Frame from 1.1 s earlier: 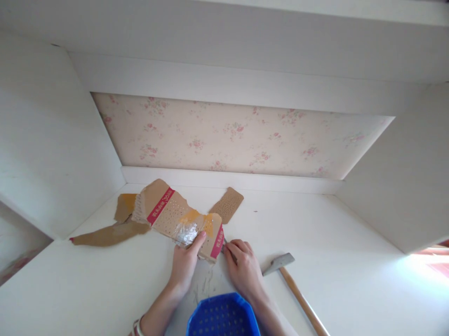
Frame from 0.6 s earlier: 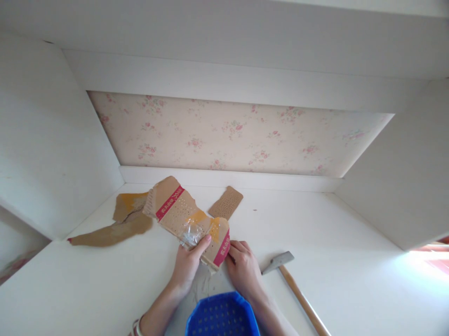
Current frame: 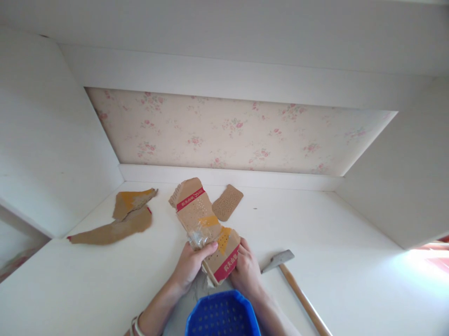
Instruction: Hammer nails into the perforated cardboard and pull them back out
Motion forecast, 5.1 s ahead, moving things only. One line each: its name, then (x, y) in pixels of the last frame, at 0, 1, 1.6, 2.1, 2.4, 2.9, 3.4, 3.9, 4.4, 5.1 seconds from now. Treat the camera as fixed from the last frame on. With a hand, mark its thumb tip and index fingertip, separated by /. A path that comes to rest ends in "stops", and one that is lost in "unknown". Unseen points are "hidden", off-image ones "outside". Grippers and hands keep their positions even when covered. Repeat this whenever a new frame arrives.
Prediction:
large perforated cardboard with red stripes: (206, 230) (202, 228) (190, 220) (179, 219) (183, 221) (187, 221) (171, 220) outside (207, 332) (190, 333)
steel nail: hidden (221, 240) (199, 259) stops
left hand: (217, 242)/(218, 235) (216, 239)/(216, 231) (209, 231)/(206, 222) (205, 229)/(203, 222) (205, 230)/(203, 220) (206, 231)/(207, 225) (172, 242)/(175, 233) outside/(180, 319) (221, 334)/(234, 299) outside
right hand: (226, 254)/(217, 259) (231, 249)/(224, 239) (243, 239)/(241, 225) (229, 246)/(222, 245) (229, 246)/(223, 244) (230, 243)/(226, 242) (251, 249)/(246, 241) (294, 327)/(268, 288) (278, 332)/(271, 306) (263, 327)/(259, 317)

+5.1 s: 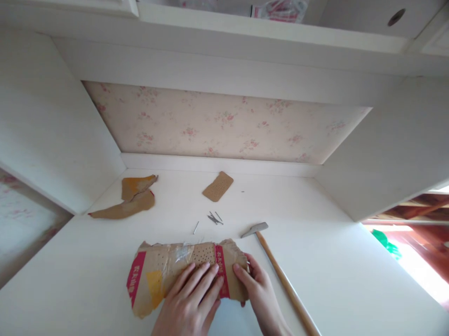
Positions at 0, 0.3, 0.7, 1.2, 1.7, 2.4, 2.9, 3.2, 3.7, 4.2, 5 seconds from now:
large perforated cardboard with red stripes: (188, 271) (200, 269) (195, 270) stops
steel nail: (219, 217) (219, 217) (219, 217) (219, 217) (222, 226) (227, 243) (224, 250) (223, 251) (224, 251) (226, 247) (229, 241)
left hand: (217, 295)/(225, 280) (216, 298)/(220, 277) (217, 295)/(225, 279) (204, 302)/(216, 290) unknown
right hand: (234, 263)/(234, 260) (245, 261)/(241, 258) (242, 261)/(238, 260) (231, 214)/(231, 216) (214, 216)/(216, 209) (234, 238)/(227, 239) (229, 245)/(222, 246) (227, 248)/(219, 250) (230, 247)/(222, 248) (228, 246)/(223, 234) (273, 268)/(275, 256)

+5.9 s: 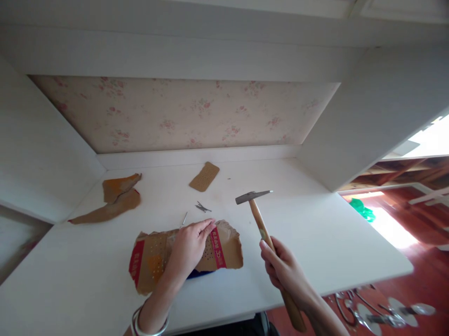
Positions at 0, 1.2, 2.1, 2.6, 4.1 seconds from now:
hammer with wooden handle: (265, 238) (255, 240) (249, 240) (245, 239) (243, 251)
left hand: (214, 224)/(216, 221) (211, 225)/(216, 223) (211, 225)/(216, 223) (212, 226)/(217, 224) (211, 227)/(217, 233)
right hand: (260, 239)/(266, 254) (250, 244)/(252, 258) (245, 247)/(248, 260) (244, 248)/(246, 264) (242, 269)/(241, 277)

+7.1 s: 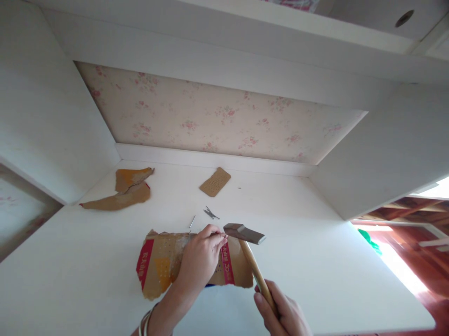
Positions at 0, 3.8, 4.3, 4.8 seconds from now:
hammer with wooden handle: (257, 273) hidden hidden (273, 279)
left hand: (223, 239)/(226, 245) (210, 208)/(207, 213) (205, 207)/(204, 213) (218, 222)/(221, 214)

